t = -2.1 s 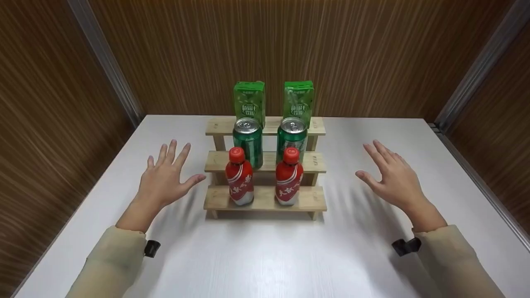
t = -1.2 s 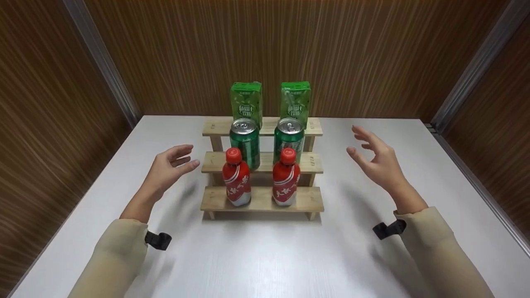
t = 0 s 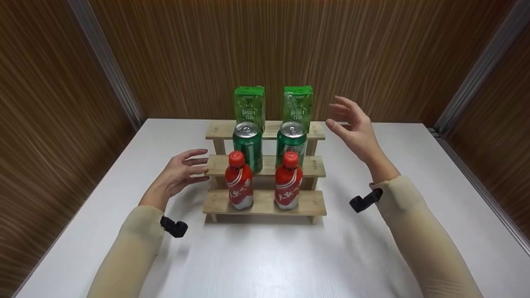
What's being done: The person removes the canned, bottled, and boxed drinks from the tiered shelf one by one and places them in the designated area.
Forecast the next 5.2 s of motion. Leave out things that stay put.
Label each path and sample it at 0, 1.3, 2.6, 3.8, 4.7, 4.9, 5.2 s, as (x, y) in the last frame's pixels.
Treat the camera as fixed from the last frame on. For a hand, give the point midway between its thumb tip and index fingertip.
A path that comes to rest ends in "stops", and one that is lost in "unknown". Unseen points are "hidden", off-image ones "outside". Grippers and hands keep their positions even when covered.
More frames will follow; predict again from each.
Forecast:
green drink carton: (297, 107) (297, 107) (305, 112) (344, 114) (344, 142) (343, 147) (341, 153)
right hand: (335, 108) (313, 101) (319, 99) (362, 102) (360, 131) (358, 134) (354, 140)

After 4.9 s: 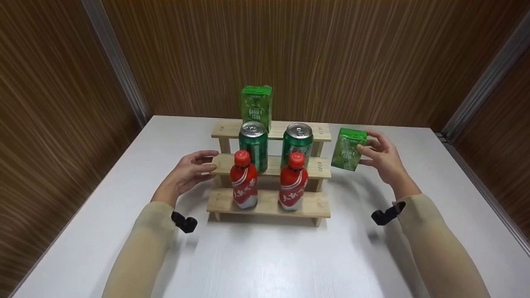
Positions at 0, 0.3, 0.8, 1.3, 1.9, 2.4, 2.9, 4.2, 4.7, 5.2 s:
green drink carton: (349, 150) (345, 156) (344, 164) (344, 167) stops
right hand: (364, 137) (361, 143) (359, 150) (360, 154) (367, 156) (376, 150) (371, 139) (329, 111) (310, 101) (291, 96)

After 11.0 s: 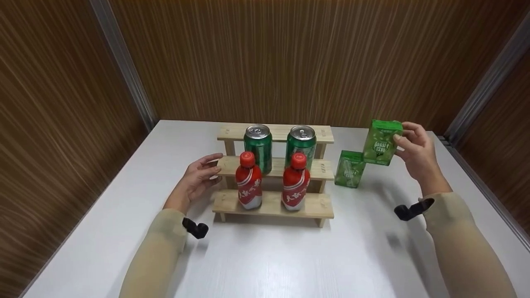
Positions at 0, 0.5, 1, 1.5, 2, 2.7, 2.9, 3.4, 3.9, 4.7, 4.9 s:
green drink carton: (382, 142) (388, 151) (381, 164) (381, 171) (379, 174) stops
right hand: (402, 128) (407, 137) (398, 150) (396, 158) (395, 160) (400, 166) (400, 166) (405, 162) (419, 150) (395, 142) (385, 143)

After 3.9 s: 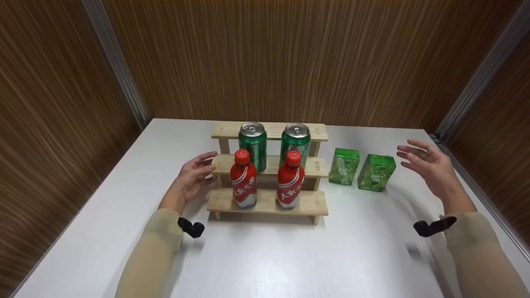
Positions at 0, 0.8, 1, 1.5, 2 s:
right hand: (411, 147) (387, 139) (378, 141) (354, 141) (332, 141)

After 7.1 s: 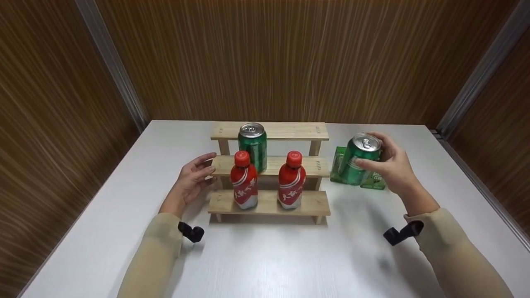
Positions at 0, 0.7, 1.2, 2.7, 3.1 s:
green soda can: (360, 160) (354, 181) (352, 186) stops
right hand: (364, 146) (360, 167) (357, 172) (357, 161) (345, 153)

